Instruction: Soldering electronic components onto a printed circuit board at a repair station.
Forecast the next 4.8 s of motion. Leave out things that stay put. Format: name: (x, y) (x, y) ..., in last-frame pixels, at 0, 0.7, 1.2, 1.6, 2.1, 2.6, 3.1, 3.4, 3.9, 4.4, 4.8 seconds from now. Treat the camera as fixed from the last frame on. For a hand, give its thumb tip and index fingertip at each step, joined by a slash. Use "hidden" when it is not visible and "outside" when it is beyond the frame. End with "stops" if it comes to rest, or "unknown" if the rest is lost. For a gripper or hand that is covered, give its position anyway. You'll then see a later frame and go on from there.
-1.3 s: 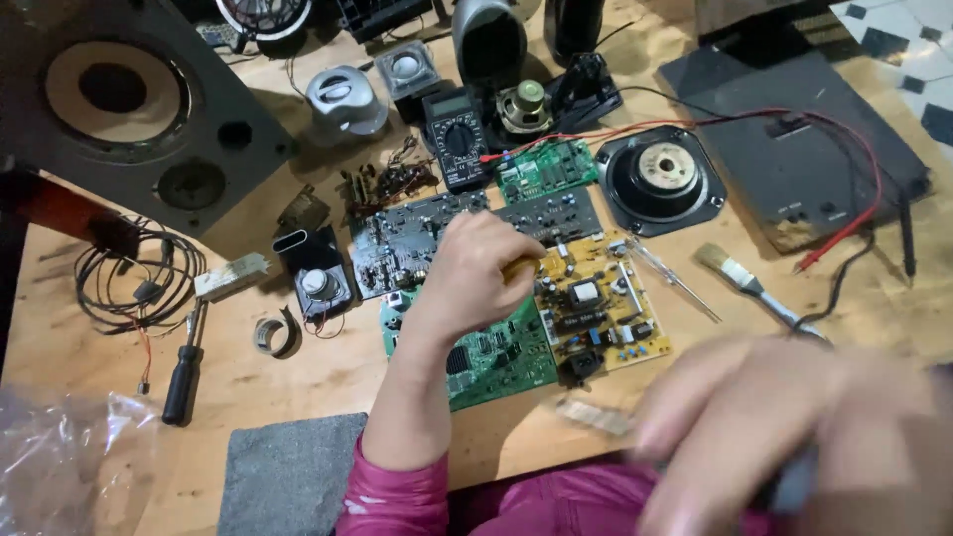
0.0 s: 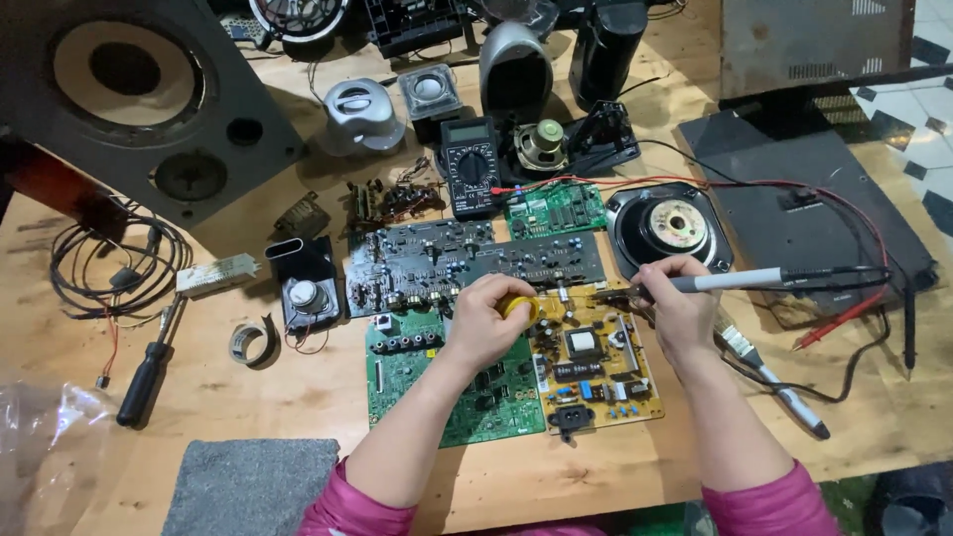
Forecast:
soldering iron with grey and white handle: (722, 281) (718, 282) (720, 284) (720, 284) (736, 278) (746, 285) (728, 317) (728, 317) (746, 301) (772, 298) (803, 301)
yellow solder wire spool: (520, 310) (521, 305) (522, 310) (523, 310) (539, 290) (538, 286) (610, 329) (617, 333) (610, 334) (600, 325) (568, 302)
left hand: (523, 303)/(534, 294) (524, 301)/(534, 291) (525, 305)/(534, 296) (525, 305)/(535, 295) (539, 284)/(551, 279) (539, 282)/(550, 268) (610, 314)/(610, 303) (619, 321)/(618, 308) (611, 317)/(610, 308) (600, 310)/(601, 300) (573, 287)/(579, 282)
right hand: (639, 266)/(647, 277) (645, 265)/(650, 273) (651, 265)/(657, 281) (649, 265)/(654, 279) (670, 256)/(669, 275) (697, 252)/(691, 268) (668, 335)/(650, 281) (661, 310)/(653, 316) (690, 293)/(687, 313) (719, 283)/(718, 302) (803, 276)/(723, 272)

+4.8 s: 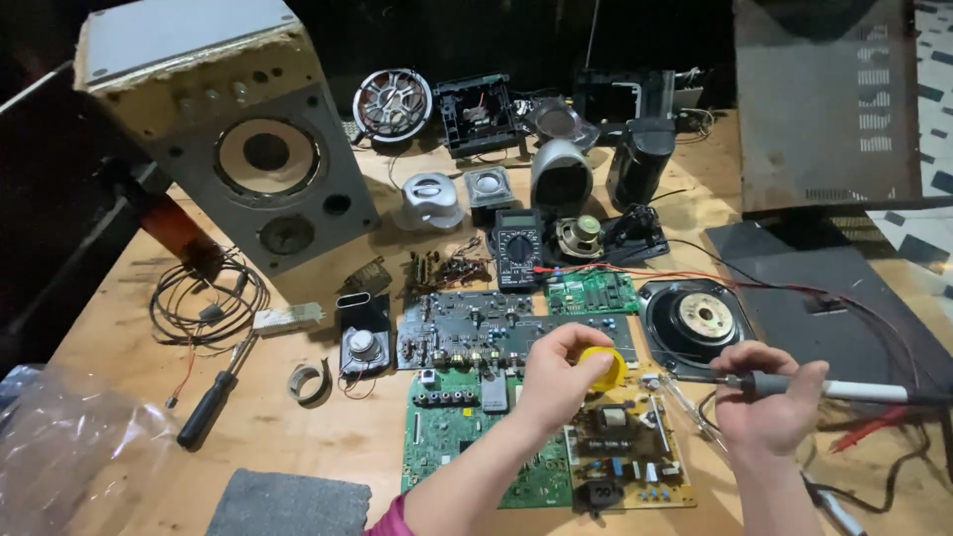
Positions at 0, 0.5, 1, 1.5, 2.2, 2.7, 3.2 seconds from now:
soldering iron with grey and white handle: (826, 389) (770, 394) (775, 389) (775, 392) (887, 413) (820, 388) (788, 379)
yellow solder wire spool: (602, 368) (637, 397) (632, 393) (633, 395) (598, 362) (588, 354) (616, 356)
left hand: (606, 354)/(611, 350) (639, 382)/(642, 372) (629, 377)/(635, 369) (640, 387)/(640, 370) (601, 354)/(608, 340) (597, 353)/(608, 338) (621, 352)/(638, 347)
right hand: (823, 364)/(747, 356) (707, 398)/(702, 352) (719, 371)/(717, 375) (725, 372)/(720, 387) (907, 392)/(911, 356) (804, 360)/(749, 355) (720, 348)/(723, 344)

